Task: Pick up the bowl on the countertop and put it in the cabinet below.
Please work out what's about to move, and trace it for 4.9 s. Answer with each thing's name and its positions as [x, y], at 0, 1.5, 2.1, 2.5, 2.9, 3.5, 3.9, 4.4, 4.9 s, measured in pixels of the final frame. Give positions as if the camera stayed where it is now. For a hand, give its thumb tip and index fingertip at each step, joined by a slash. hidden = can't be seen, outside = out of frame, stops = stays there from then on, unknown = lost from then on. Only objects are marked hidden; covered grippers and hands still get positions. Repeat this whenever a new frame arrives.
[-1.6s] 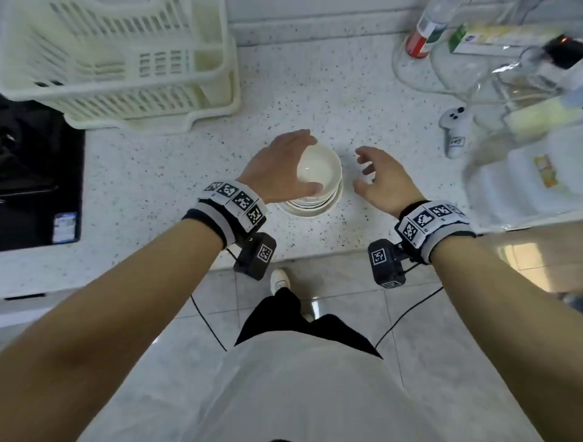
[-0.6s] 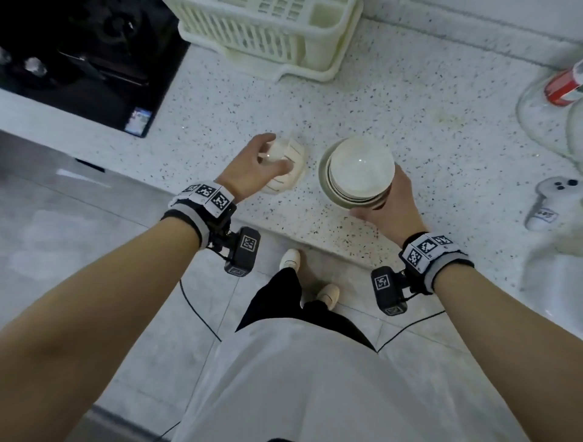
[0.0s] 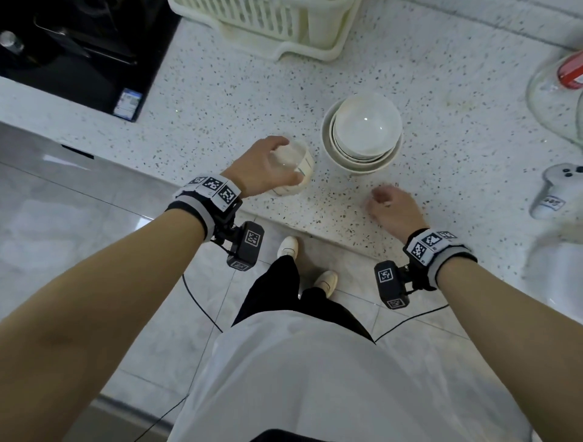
cream bowl with blue stripes: [291, 167] [285, 158] [272, 153] stops
gray cabinet door: hidden hidden [366, 276] [362, 259] [381, 313] [386, 337] [403, 352] [461, 329] [461, 329]
left hand: [301, 174]/[287, 142] [277, 187]/[289, 142] [291, 266]/[309, 245] [300, 252]/[310, 241] [302, 358]/[314, 337] [304, 378]/[318, 368] [315, 344]/[335, 338] [330, 319]/[350, 317] [241, 169]/[237, 178]
right hand: [364, 197]/[373, 186] [293, 182]/[298, 165] [336, 301]/[329, 293] [321, 285]/[316, 279] [346, 355]/[354, 346] [355, 371]/[369, 362] [372, 417]/[415, 428] [357, 361]/[374, 345] [294, 187]/[306, 165]

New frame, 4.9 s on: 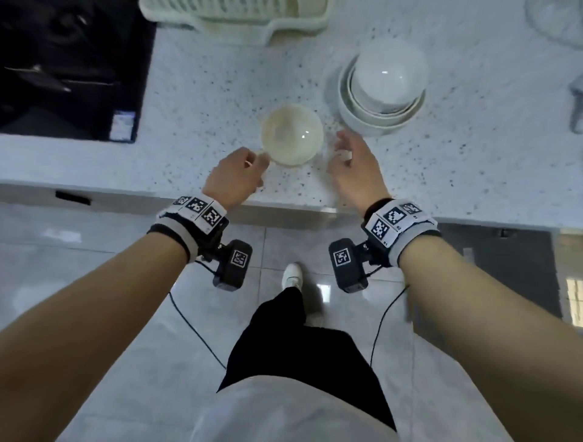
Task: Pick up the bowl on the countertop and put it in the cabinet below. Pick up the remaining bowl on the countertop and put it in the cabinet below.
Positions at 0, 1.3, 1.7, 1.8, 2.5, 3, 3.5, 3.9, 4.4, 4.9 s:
cream bowl with blue stripes: [291, 135] [464, 274] [436, 221] [435, 212] [451, 211] stops
plain white bowl: [390, 75] [390, 75] [390, 75] [390, 75] [390, 75] [390, 75] [390, 75] [387, 73] [447, 39] [487, 127]
left hand: [268, 154]/[261, 169] [445, 263]/[438, 268] [420, 221]/[415, 214] [421, 215]/[414, 211] [413, 247]/[418, 236] [421, 245]/[434, 233] [350, 95]/[347, 84] [362, 74]/[356, 63] outside/[407, 31] [485, 77]/[461, 122]
right hand: [330, 158]/[334, 133] [483, 290]/[477, 285] [443, 231]/[446, 228] [441, 222]/[443, 218] [448, 250]/[451, 243] [496, 243]/[485, 226] [429, 86]/[430, 87] [418, 79]/[420, 66] [497, 23]/[464, 37] [552, 95]/[487, 126]

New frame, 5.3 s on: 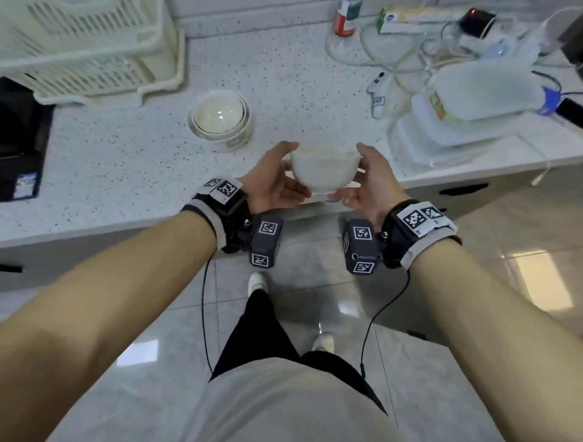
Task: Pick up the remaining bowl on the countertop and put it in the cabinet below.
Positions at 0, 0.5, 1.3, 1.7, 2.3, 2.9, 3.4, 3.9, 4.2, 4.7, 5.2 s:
plain white bowl: [324, 168] [343, 243] [332, 209] [326, 198] [288, 199] [290, 205] stops
cream bowl with blue stripes: [219, 113] [219, 113] [219, 113] [219, 113] [219, 113] [219, 113] [219, 113] [219, 111] [221, 117] [209, 92] [232, 75]
left hand: [299, 146]/[309, 173] [322, 238]/[324, 244] [316, 217]/[319, 212] [315, 210]/[312, 203] [280, 206]/[282, 210] [286, 250]/[288, 235] [235, 191]/[241, 172] [201, 105]/[193, 103] [205, 105]/[198, 99] [184, 91]/[185, 102] [205, 59]/[220, 96]
right hand: [356, 145]/[337, 161] [373, 231]/[364, 238] [342, 217]/[340, 207] [338, 207]/[335, 201] [298, 204]/[299, 195] [314, 240]/[306, 233] [285, 165]/[271, 165] [233, 104]/[242, 99] [235, 106]/[244, 103] [224, 83]/[235, 73] [249, 31]/[239, 55]

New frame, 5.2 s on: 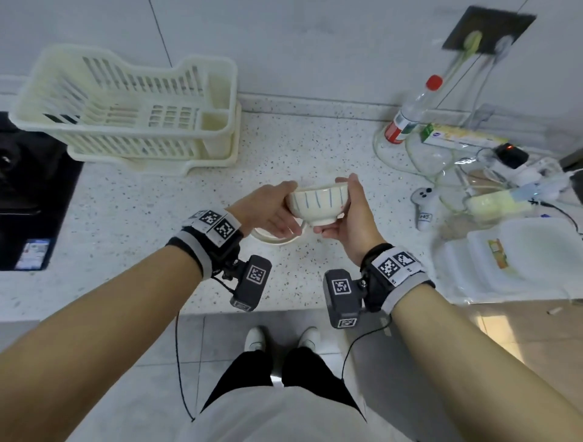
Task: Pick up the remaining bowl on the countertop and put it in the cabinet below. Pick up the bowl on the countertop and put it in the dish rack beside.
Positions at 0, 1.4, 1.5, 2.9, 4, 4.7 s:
cream bowl with blue stripes: [318, 203] [391, 383] [382, 372] [353, 281] hidden hidden
small white bowl with label: [276, 233] [276, 233] [276, 233] [276, 233] [276, 233] [278, 212]
left hand: [294, 183]/[297, 215] [363, 369]/[369, 371] [355, 359]/[361, 361] [336, 290]/[336, 275] [321, 324]/[334, 308] [262, 192]/[266, 183]
right hand: [351, 176]/[330, 186] [405, 378]/[405, 375] [394, 372]/[399, 371] [362, 279]/[359, 283] [387, 330]/[378, 311] [302, 219]/[310, 203]

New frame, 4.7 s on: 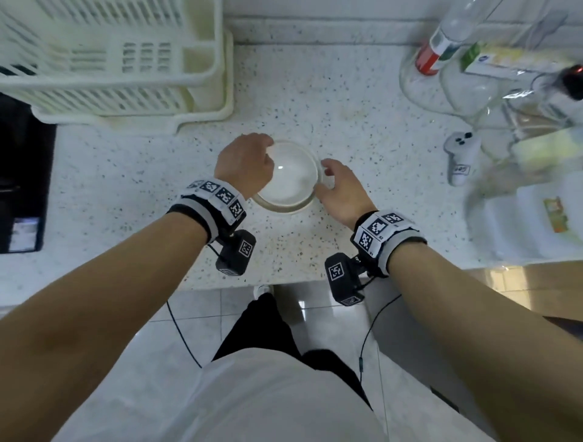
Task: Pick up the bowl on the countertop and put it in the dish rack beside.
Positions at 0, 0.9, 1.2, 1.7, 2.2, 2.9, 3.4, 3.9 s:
small white bowl with label: [286, 173] [281, 154] [275, 133] [235, 64] [132, 8] [152, 45] stops
large white bowl: [287, 204] [287, 204] [287, 204] [287, 204] [287, 204] [287, 204] [287, 204] [287, 165]
left hand: [265, 151]/[269, 139] [254, 134]/[255, 143] [245, 124]/[246, 136] [187, 54]/[217, 95] [101, 22]/[111, 38] [121, 48]/[104, 36] [254, 175]/[243, 177] [253, 178]/[260, 188]
right hand: [315, 182]/[323, 161] [313, 132]/[310, 131] [305, 87]/[289, 111] [258, 49]/[254, 56] [200, 53]/[205, 16] [203, 60]/[203, 19] [298, 143]/[299, 124] [320, 132]/[307, 149]

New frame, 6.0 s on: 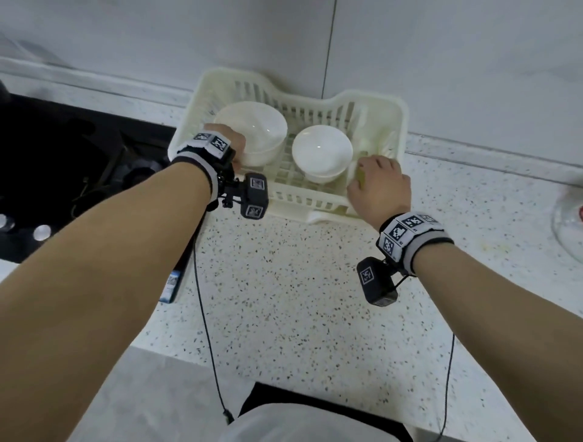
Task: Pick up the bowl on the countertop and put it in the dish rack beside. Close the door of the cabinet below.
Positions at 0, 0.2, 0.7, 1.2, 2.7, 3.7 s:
gray cabinet door: outside outside outside outside [432, 440] [413, 373]
left hand: [240, 141]/[227, 135] [246, 146]/[212, 129] [390, 219]/[401, 215] [471, 387]/[477, 379] outside/[412, 406] outside/[413, 415]
right hand: [356, 180]/[361, 168] [356, 182]/[361, 169] [424, 224]/[423, 201] outside/[582, 426] outside outside

